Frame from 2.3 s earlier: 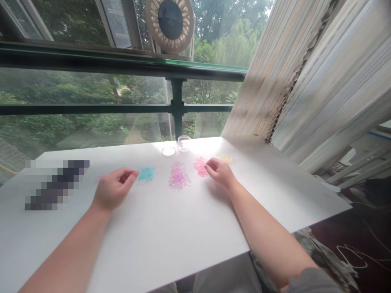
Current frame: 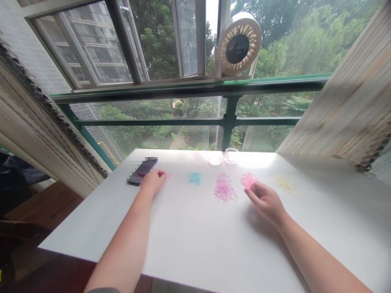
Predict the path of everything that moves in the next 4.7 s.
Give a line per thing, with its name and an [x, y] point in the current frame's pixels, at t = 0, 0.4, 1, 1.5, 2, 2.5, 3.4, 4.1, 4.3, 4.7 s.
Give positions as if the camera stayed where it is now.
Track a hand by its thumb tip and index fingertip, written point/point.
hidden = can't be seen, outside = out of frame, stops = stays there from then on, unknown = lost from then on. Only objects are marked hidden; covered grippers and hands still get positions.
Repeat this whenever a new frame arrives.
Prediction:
small pink rubber band: hidden [190, 179] [225, 196] [224, 196] [226, 200] stops
left hand: [164, 175]/[165, 176] [189, 181]/[190, 182] [221, 197]/[222, 197] [220, 198]/[222, 197] [223, 202]/[223, 203] [224, 203]/[226, 203] [227, 204]/[225, 207] [228, 206]/[226, 202] stops
right hand: [246, 191]/[256, 199] [236, 199]/[246, 205] [230, 203]/[228, 198] [230, 200]/[228, 202] [231, 202]/[229, 203] [228, 201]/[230, 204] [228, 205]/[229, 208] stops

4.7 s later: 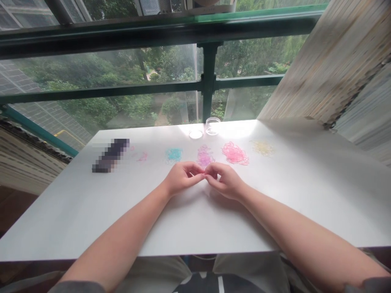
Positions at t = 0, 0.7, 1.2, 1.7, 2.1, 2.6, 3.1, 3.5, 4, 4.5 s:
small pink rubber band: [205, 173] [199, 173] [157, 153] [145, 151] hidden hidden hidden hidden hidden hidden
left hand: [205, 177]/[204, 175] [193, 176]/[199, 175] [155, 156]/[158, 155] [144, 156]/[145, 152] [135, 156]/[142, 148] [138, 158]/[144, 151] [139, 152]/[142, 143] [198, 175]/[199, 169] [203, 177]/[207, 176] [200, 175]/[201, 176]
right hand: [208, 178]/[208, 179] [210, 176]/[211, 177] [212, 170]/[215, 174] [210, 172]/[212, 171] [210, 174]/[211, 175] [209, 175]/[211, 176] [210, 175]/[211, 176] [209, 177]/[208, 172] [206, 180]/[210, 172] [209, 177]/[208, 177]

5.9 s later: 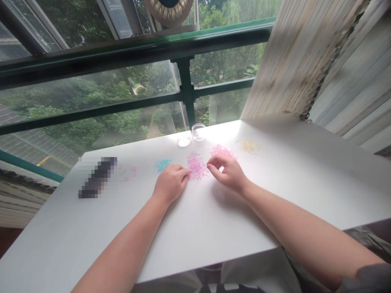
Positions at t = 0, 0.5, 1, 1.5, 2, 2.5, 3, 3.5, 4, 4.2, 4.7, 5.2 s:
left hand: [187, 176]/[191, 173] [186, 176]/[190, 174] [180, 181]/[187, 173] [181, 181]/[185, 175] [175, 177]/[180, 171] [110, 176]/[115, 172] [128, 178]/[129, 175] [136, 177]/[136, 178] [135, 176]/[136, 178] [135, 173]/[135, 177] [132, 167]/[136, 169] [174, 178]/[174, 184]
right hand: [210, 168]/[209, 169] [209, 169]/[208, 171] [208, 171]/[207, 173] [207, 171]/[207, 173] [213, 164]/[209, 166] [212, 168]/[209, 170] [211, 170]/[208, 173] [209, 173]/[208, 176] [207, 174]/[208, 176] [208, 173]/[207, 176] [206, 175]/[206, 178] [202, 182]/[199, 177]

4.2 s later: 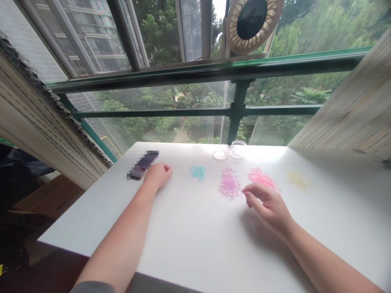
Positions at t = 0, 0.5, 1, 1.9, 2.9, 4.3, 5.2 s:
small pink-purple rubber band: hidden hidden [211, 190] [231, 207] [229, 206] [230, 204] [232, 198]
left hand: [171, 170]/[169, 173] [172, 164]/[174, 166] [212, 187]/[209, 193] [232, 209]/[230, 212] [231, 208]/[225, 210] [233, 204]/[227, 208] [232, 198]/[227, 202]
right hand: [247, 194]/[245, 197] [245, 195]/[243, 199] [240, 202]/[237, 195] [240, 208]/[241, 210] [233, 208]/[233, 208] [233, 208]/[236, 209] [235, 205]/[241, 207]

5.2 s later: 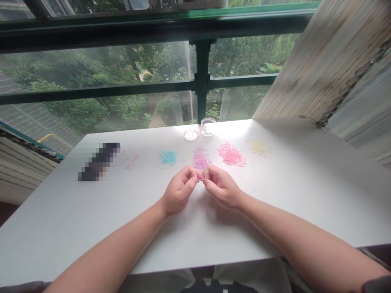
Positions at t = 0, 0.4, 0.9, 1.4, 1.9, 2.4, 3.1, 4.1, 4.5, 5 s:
small pink-purple rubber band: [200, 178] [201, 183] [198, 179] [203, 182] [200, 179] [193, 174] [200, 178] stops
left hand: [199, 179]/[197, 183] [201, 181]/[195, 184] [198, 182]/[191, 181] [205, 185]/[203, 187] [197, 178]/[195, 182] [193, 171]/[191, 177] [199, 178]/[198, 180] [201, 184]/[198, 178] [201, 185]/[200, 180] [199, 181]/[199, 180]
right hand: [205, 184]/[210, 184] [202, 187]/[208, 186] [204, 186]/[209, 184] [208, 183]/[211, 184] [208, 183]/[212, 183] [209, 181]/[212, 181] [204, 185]/[204, 179] [205, 182]/[205, 183] [206, 179]/[206, 179] [204, 185]/[203, 180]

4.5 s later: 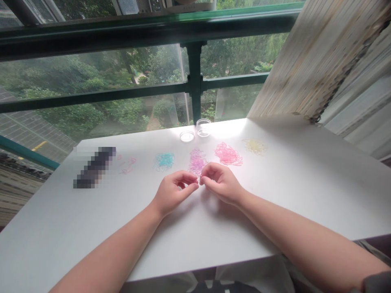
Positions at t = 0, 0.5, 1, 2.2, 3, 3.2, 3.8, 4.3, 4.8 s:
small pink-purple rubber band: [198, 182] [197, 180] [194, 180] [177, 170] [176, 169] [175, 168] [158, 159] hidden hidden
left hand: [198, 186]/[197, 181] [196, 182]/[197, 181] [194, 181]/[194, 181] [177, 171]/[176, 173] [176, 170]/[175, 172] [175, 170]/[175, 172] [159, 161]/[158, 161] [111, 156]/[118, 153] [117, 168]/[120, 161]
right hand: [203, 180]/[203, 180] [201, 186]/[200, 181] [208, 175]/[204, 177] [241, 153]/[231, 149] [242, 151]/[235, 137] [241, 153]/[234, 139] [244, 150]/[239, 134] [242, 148]/[237, 138] [218, 169]/[212, 169]

